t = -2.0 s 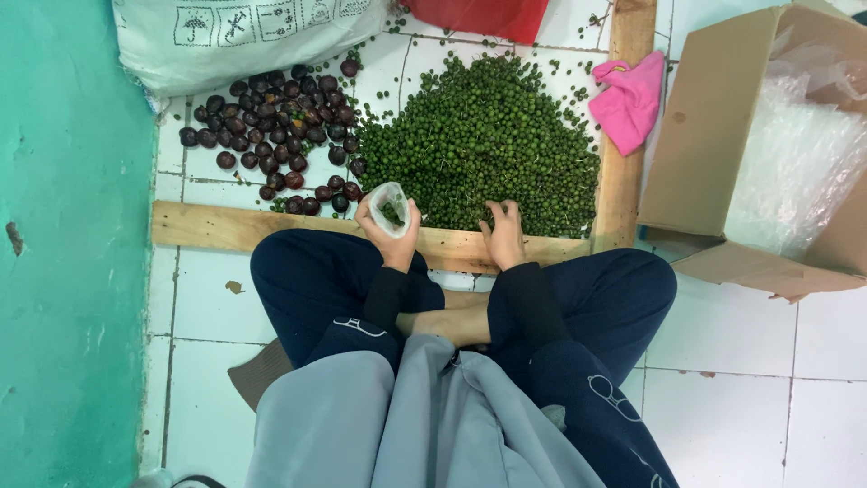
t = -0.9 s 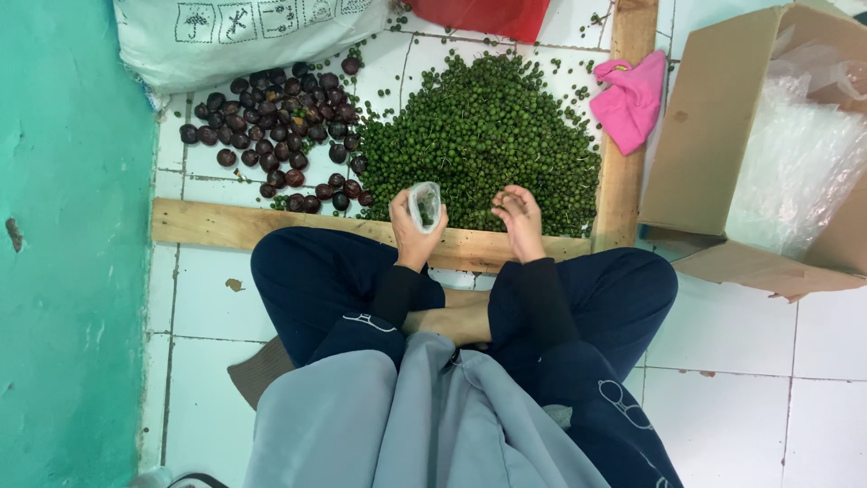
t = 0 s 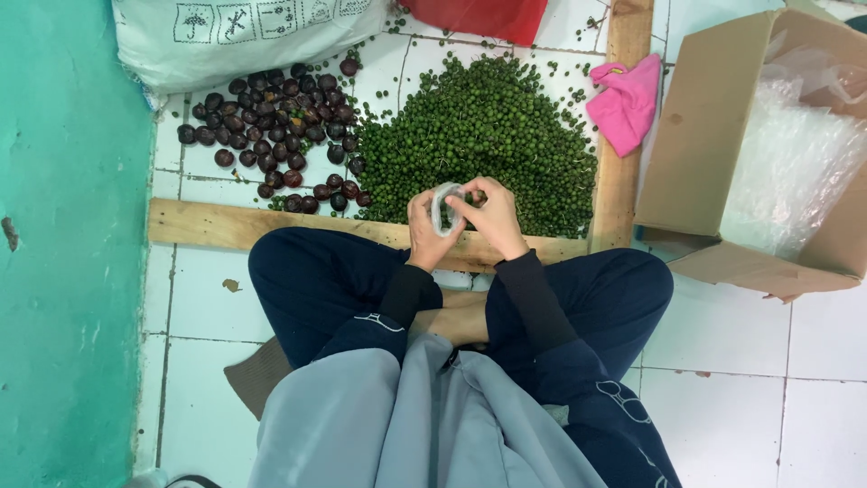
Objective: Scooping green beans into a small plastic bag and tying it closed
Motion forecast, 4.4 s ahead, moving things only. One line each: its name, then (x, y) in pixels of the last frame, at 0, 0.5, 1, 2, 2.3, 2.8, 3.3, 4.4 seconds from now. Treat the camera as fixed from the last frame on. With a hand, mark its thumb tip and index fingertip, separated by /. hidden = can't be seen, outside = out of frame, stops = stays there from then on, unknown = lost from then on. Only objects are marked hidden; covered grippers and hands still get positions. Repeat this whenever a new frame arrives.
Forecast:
small clear plastic bag: (446, 210) (423, 206) (420, 202) (451, 205) (416, 203) (419, 205) (437, 209) (458, 212)
left hand: (462, 219)/(434, 197) (444, 208)/(410, 192) (439, 205)/(405, 190) (465, 219)/(447, 187) (437, 205)/(407, 188) (439, 208)/(409, 191) (453, 219)/(429, 194) (469, 228)/(455, 195)
right hand: (450, 197)/(461, 192) (482, 180)/(475, 180) (476, 225)/(482, 208) (462, 210)/(461, 186) (475, 208)/(485, 191) (487, 218)/(488, 208) (510, 205)/(512, 193) (473, 204)/(471, 215)

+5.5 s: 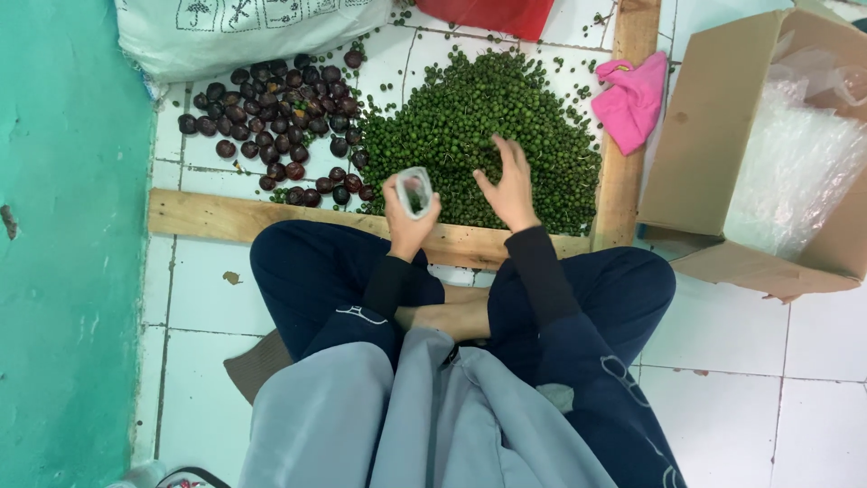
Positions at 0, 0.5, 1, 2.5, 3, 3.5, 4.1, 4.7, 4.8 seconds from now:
small clear plastic bag: (413, 192) (386, 184) (397, 189) (449, 202) (450, 204) (450, 203) (446, 203) (437, 200) (432, 199)
left hand: (437, 196)/(405, 177) (408, 184)/(374, 168) (417, 192)/(388, 174) (459, 218)/(445, 183) (458, 220)/(443, 185) (458, 221)/(443, 185) (455, 218)/(440, 185) (459, 210)/(438, 178) (452, 208)/(427, 177)
right hand: (477, 170)/(495, 135) (476, 181)/(477, 137) (532, 196)/(534, 171) (501, 191)/(496, 180) (502, 187)/(502, 184) (518, 167)/(513, 165) (524, 163)/(523, 163) (446, 197)/(433, 185) (455, 191)/(437, 177)

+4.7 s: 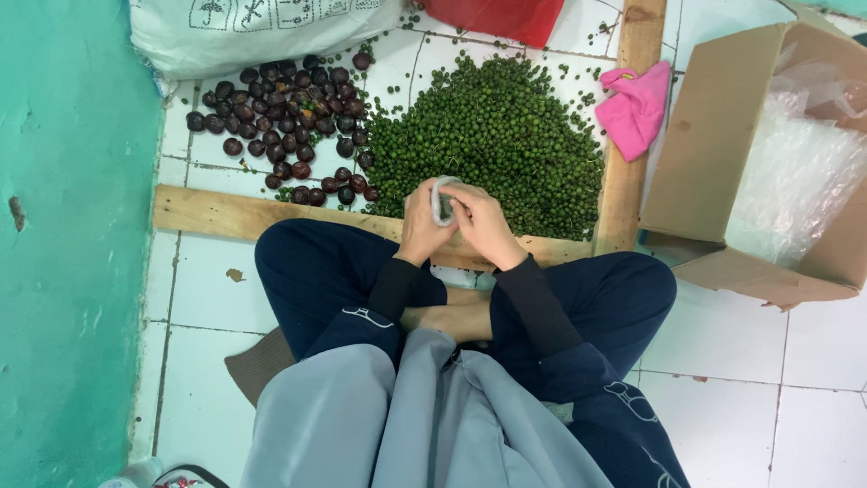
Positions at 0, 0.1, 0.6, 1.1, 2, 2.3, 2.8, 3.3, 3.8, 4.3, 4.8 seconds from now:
small clear plastic bag: (443, 201) (438, 200) (430, 200) (449, 204) (439, 202) (398, 194) (441, 202) (451, 204) (391, 202) (420, 201) (462, 206)
left hand: (465, 212)/(444, 180) (458, 209)/(434, 178) (452, 211)/(422, 184) (463, 215)/(442, 186) (457, 213)/(434, 185) (418, 191)/(391, 178) (458, 212)/(434, 186) (470, 216)/(448, 185) (412, 200)/(383, 184) (441, 204)/(414, 185) (470, 220)/(457, 188)
right hand: (453, 197)/(441, 186) (462, 192)/(444, 178) (492, 211)/(494, 191) (510, 189)/(498, 192) (487, 192)/(482, 178) (492, 216)/(492, 196) (516, 188)/(503, 190) (464, 203)/(458, 182) (485, 202)/(492, 174) (502, 196)/(501, 193) (488, 198)/(478, 193)

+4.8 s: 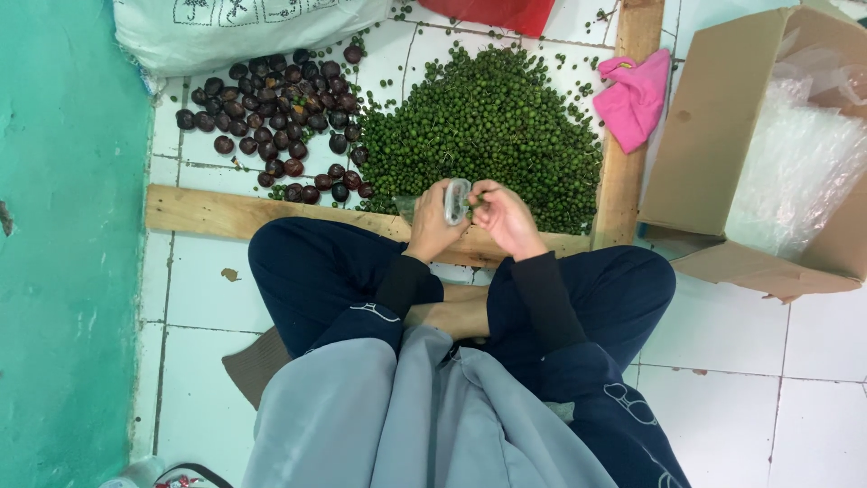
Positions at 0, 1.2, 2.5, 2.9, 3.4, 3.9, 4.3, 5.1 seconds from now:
small clear plastic bag: (457, 202) (421, 199) (407, 199) (419, 202) (459, 208) (425, 201) (412, 205) (456, 204)
left hand: (465, 216)/(452, 184) (442, 204)/(412, 181) (425, 202)/(397, 180) (436, 207)/(412, 184) (476, 228)/(460, 191) (437, 207)/(423, 180) (432, 202)/(405, 185) (467, 210)/(457, 183)
right hand: (483, 195)/(473, 189) (488, 196)/(494, 195) (498, 203)/(496, 187) (501, 197)/(499, 195) (478, 209)/(461, 202) (491, 210)/(493, 187) (501, 195)/(501, 186) (470, 204)/(456, 187)

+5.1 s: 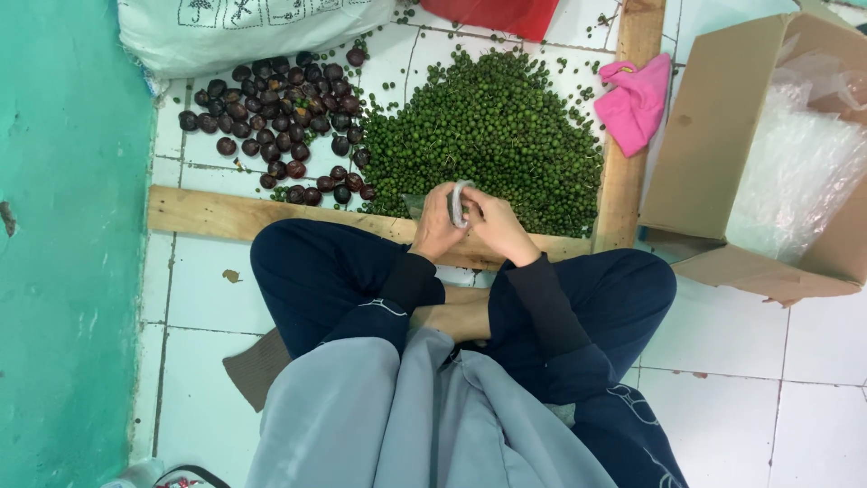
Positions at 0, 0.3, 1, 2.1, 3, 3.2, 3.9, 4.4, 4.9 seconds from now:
small clear plastic bag: (458, 205) (440, 199) (419, 204) (431, 194) (437, 199) (441, 201) (464, 208) (436, 196) (397, 196)
left hand: (468, 212)/(458, 184) (452, 209)/(432, 180) (437, 206)/(405, 189) (444, 205)/(420, 176) (446, 208)/(427, 179) (448, 206)/(432, 179) (469, 221)/(464, 190) (450, 207)/(428, 176) (412, 202)/(382, 178)
right hand: (472, 205)/(458, 188) (502, 186)/(494, 172) (500, 206)/(499, 204) (506, 249)/(514, 227) (503, 201)/(500, 194) (515, 199)/(516, 184) (475, 216)/(465, 194) (501, 192)/(495, 178) (489, 213)/(493, 198)

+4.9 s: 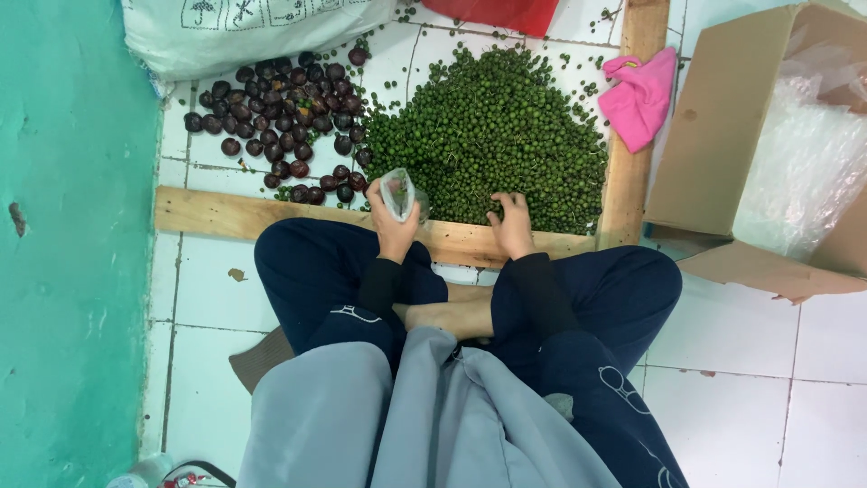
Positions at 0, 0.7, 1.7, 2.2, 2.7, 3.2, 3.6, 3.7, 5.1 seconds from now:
small clear plastic bag: (398, 195) (459, 206) (399, 192) (415, 199) (443, 198) (448, 200) (448, 199) (448, 199) (440, 198)
left hand: (413, 201)/(384, 177) (465, 211)/(455, 187) (417, 192)/(387, 177) (429, 200)/(402, 188) (456, 208)/(431, 186) (459, 208)/(439, 185) (459, 209)/(439, 186) (459, 209)/(439, 186) (458, 205)/(427, 183)
right hand: (492, 212)/(495, 197) (506, 201)/(504, 192) (486, 211)/(497, 191) (499, 205)/(504, 200) (519, 192)/(514, 178) (508, 191)/(505, 179) (499, 177)/(497, 174) (498, 177)/(497, 174) (476, 188)/(476, 181)

